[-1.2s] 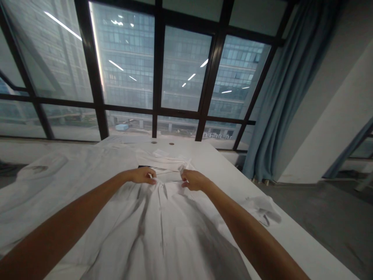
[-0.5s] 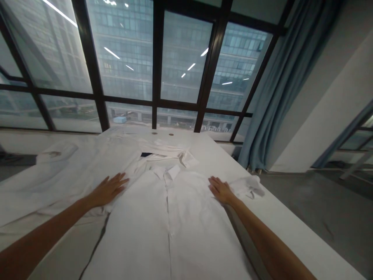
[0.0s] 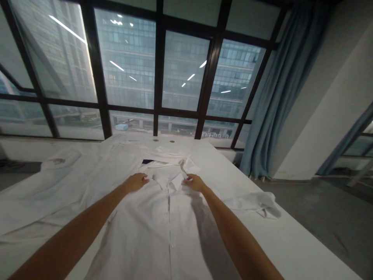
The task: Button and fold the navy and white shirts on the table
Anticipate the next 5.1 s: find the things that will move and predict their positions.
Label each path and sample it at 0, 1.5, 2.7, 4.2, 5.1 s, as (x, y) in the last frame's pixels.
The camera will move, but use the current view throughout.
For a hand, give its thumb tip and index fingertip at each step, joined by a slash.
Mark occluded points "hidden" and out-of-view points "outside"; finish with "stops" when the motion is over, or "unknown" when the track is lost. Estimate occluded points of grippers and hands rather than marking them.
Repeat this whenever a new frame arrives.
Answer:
white button-up shirt: (170, 223) (168, 211) (169, 214) (173, 223) (173, 221)
right hand: (187, 177)/(188, 173) (171, 180)/(169, 185) (169, 182)/(168, 185) (167, 190)/(172, 191) (172, 189)/(172, 193)

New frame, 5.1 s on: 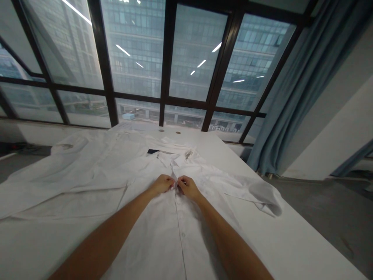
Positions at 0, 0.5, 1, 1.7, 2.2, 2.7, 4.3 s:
white button-up shirt: (177, 212) (177, 211) (177, 212) (177, 212) (177, 214) (177, 241) (176, 206)
left hand: (175, 180)/(173, 186) (174, 182)/(173, 187) (176, 181)/(174, 187) (174, 180)/(175, 185) (173, 185)/(172, 185) (148, 260)/(149, 246) (120, 205)/(124, 204)
right hand: (177, 181)/(177, 184) (178, 181)/(178, 186) (176, 183)/(178, 185) (177, 182)/(178, 185) (178, 184)/(176, 184) (185, 202)/(181, 197) (247, 271)/(249, 262)

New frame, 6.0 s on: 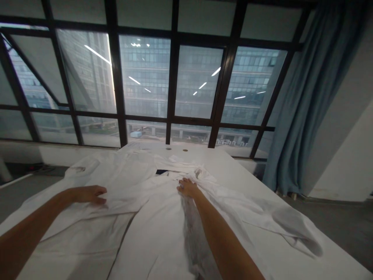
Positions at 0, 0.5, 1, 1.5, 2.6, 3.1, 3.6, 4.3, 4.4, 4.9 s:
white button-up shirt: (172, 229) (185, 277) (192, 278) outside (196, 275) hidden hidden (186, 270) (187, 275) (186, 263)
right hand: (177, 188)/(178, 182) (193, 201)/(194, 201) outside/(227, 262) outside (190, 267)/(194, 238) (190, 246)/(193, 228) outside/(182, 263) (206, 267)/(203, 252) (208, 245)/(204, 233) (218, 200)/(221, 205)

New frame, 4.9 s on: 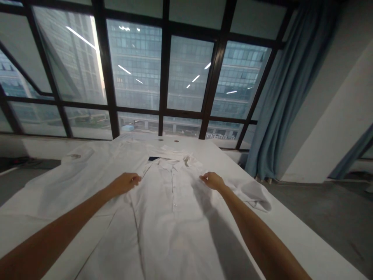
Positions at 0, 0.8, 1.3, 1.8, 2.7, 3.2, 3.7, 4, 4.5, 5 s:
white button-up shirt: (173, 222) (173, 195) (170, 197) (170, 197) (171, 198) (171, 194) (172, 187) (172, 187) (173, 196) (171, 198)
left hand: (139, 181)/(138, 186) (155, 148)/(154, 147) (146, 169)/(145, 163) (139, 192)/(140, 187) (140, 162)/(137, 163) (149, 151)/(147, 154) (157, 155)/(156, 150) (156, 160)/(155, 154) (163, 196)/(165, 186) (157, 177)/(162, 182)
right hand: (200, 178)/(203, 182) (200, 152)/(200, 151) (182, 177)/(181, 175) (178, 209)/(176, 196) (183, 210)/(186, 204) (186, 211)/(186, 205) (182, 213)/(178, 195) (180, 225)/(176, 199) (241, 184)/(246, 187) (171, 167)/(177, 165)

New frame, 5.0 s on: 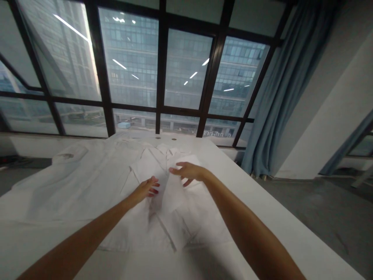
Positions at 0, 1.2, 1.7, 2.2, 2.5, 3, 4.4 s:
white button-up shirt: (169, 198) (168, 201) (173, 207) (172, 200) (171, 198) (170, 198) (172, 207)
left hand: (155, 178)/(160, 182) (143, 214)/(148, 196) (160, 206)/(157, 209) (156, 186)/(159, 181) (157, 185)/(159, 183) (156, 186)/(159, 183) (139, 180)/(132, 182)
right hand: (170, 168)/(175, 164) (201, 184)/(202, 183) (204, 177)/(205, 178) (191, 156)/(193, 159) (193, 160)/(193, 158) (192, 155)/(194, 158) (211, 184)/(217, 184)

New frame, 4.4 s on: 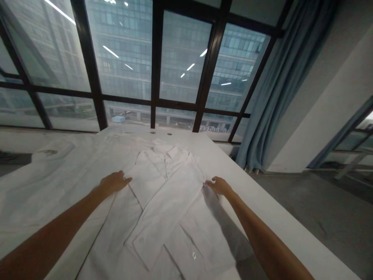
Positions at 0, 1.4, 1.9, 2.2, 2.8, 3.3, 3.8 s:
white button-up shirt: (166, 206) (167, 210) (181, 215) (182, 213) (173, 216) (166, 218) (168, 221)
left hand: (130, 179)/(123, 181) (113, 216)/(117, 213) (161, 248)/(169, 238) (175, 250)/(176, 243) (162, 224)/(166, 210) (161, 227)/(165, 212) (162, 211)/(161, 215)
right hand: (207, 181)/(212, 181) (220, 203)/(218, 203) (218, 205)/(217, 204) (218, 208)/(216, 205) (191, 205)/(186, 204) (175, 234)/(168, 232) (172, 236)/(171, 206)

